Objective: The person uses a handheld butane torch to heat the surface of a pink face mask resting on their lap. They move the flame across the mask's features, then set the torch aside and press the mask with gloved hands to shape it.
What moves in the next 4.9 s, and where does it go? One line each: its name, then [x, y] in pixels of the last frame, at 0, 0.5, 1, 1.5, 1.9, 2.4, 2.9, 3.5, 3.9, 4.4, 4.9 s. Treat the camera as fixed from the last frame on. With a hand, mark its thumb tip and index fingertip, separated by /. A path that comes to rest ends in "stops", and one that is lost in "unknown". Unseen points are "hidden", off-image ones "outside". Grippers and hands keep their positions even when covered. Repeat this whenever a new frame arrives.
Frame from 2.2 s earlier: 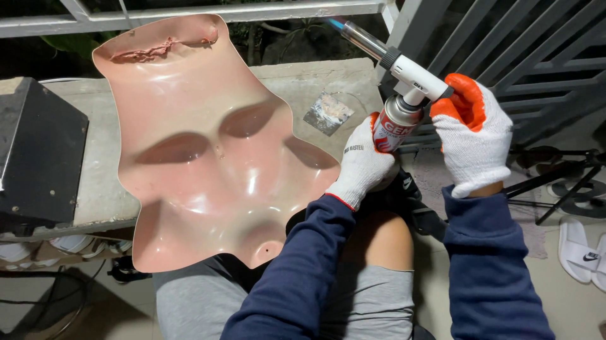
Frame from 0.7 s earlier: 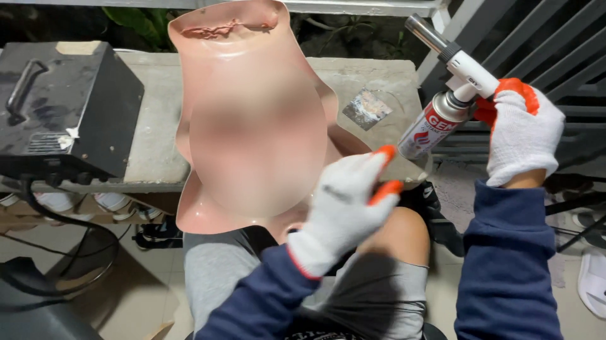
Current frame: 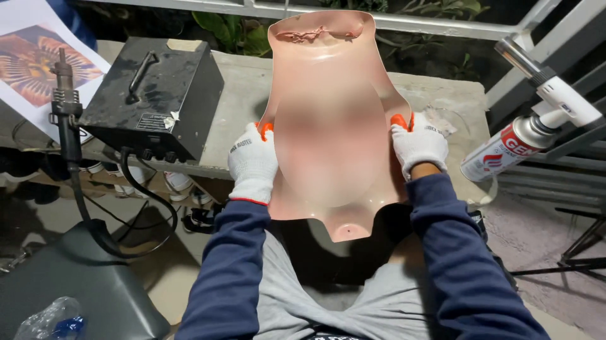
pink plastic mannequin torso shell: [333, 130] [319, 134] [323, 142] [324, 141] [330, 139] [336, 138] [326, 136] [331, 31] [325, 159] [325, 163] [332, 157]
left hand: [269, 128]/[257, 133] [245, 130]/[241, 140] [254, 135]/[248, 143] [277, 139]/[256, 110] [345, 158]/[327, 107] [350, 153]/[329, 105] [293, 114]/[264, 79] [222, 42]/[234, 6] [260, 174]/[271, 157] [260, 184]/[273, 164] [273, 192]/[297, 159]
right hand: [395, 119]/[412, 118] [397, 120]/[402, 135] [398, 128]/[405, 140] [355, 129]/[357, 103] [344, 140]/[359, 96] [352, 121]/[363, 93] [373, 108]/[400, 72] [433, 39]/outside [387, 153]/[388, 131] [387, 171]/[383, 144] [392, 173]/[385, 144]

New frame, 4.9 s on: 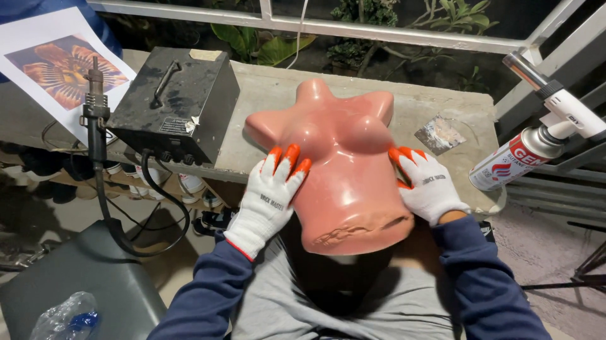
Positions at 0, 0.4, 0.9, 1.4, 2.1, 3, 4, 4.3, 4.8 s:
pink plastic mannequin torso shell: [341, 163] [334, 161] [332, 160] [332, 156] [330, 146] [329, 159] [322, 159] [329, 164] [331, 161]
left hand: [283, 196]/[307, 164] [280, 193]/[304, 167] [278, 189]/[302, 165] [278, 189]/[301, 165] [274, 177]/[258, 152] [307, 208]/[287, 185] [292, 214]/[280, 190] [296, 212]/[284, 189] [285, 182]/[271, 160]
right hand: [400, 180]/[392, 152] [362, 260]/[369, 221] [350, 248]/[348, 221] [363, 226]/[350, 210] [374, 214]/[358, 177] [363, 234]/[355, 199] [301, 160]/[285, 139] [301, 158]/[286, 132] [350, 137]/[347, 107]

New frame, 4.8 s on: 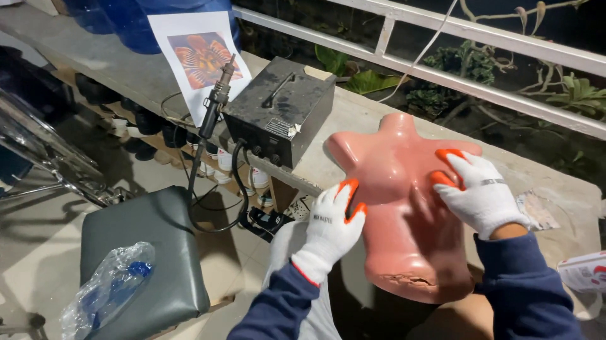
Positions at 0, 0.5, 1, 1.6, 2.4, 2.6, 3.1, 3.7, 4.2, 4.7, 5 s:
pink plastic mannequin torso shell: [412, 201] [417, 201] [426, 176] [442, 174] [440, 184] [437, 188] [431, 188] [430, 180] stops
left hand: [361, 207]/[353, 182] [364, 208]/[347, 197] [415, 209]/[425, 192] [447, 246]/[466, 250] [470, 264]/[470, 248] [416, 201]/[419, 182] [386, 198]/[392, 179] [398, 204]/[400, 178] [369, 165]/[361, 139] [361, 170]/[361, 141] [357, 167]/[357, 141]
right hand: [438, 184]/[441, 154] [452, 189]/[475, 161] [478, 183]/[474, 161] [501, 205]/[483, 195] [495, 207]/[494, 214] [500, 205]/[508, 229] [501, 215]/[524, 243] [481, 225]/[494, 217] [493, 218]/[527, 203] [407, 225]/[428, 195] [407, 233]/[425, 200]

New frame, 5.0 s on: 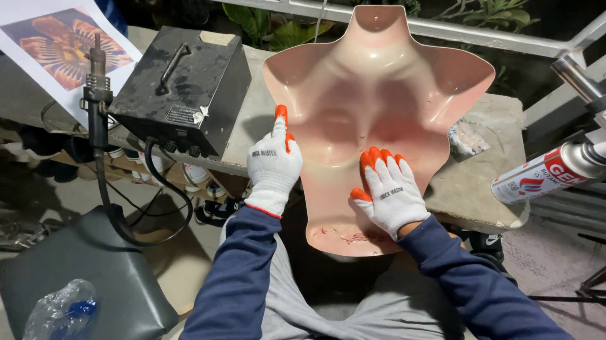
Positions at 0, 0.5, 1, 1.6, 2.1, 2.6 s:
left hand: [287, 139]/[280, 110] [294, 140]/[280, 109] [355, 188]/[350, 143] [349, 197]/[333, 150] [344, 198]/[335, 151] [338, 198]/[333, 176]
right hand: [353, 195]/[365, 156] [360, 201]/[367, 171] [367, 203]/[382, 164] [366, 214]/[381, 175] [366, 214]/[379, 178] [369, 203]/[381, 171]

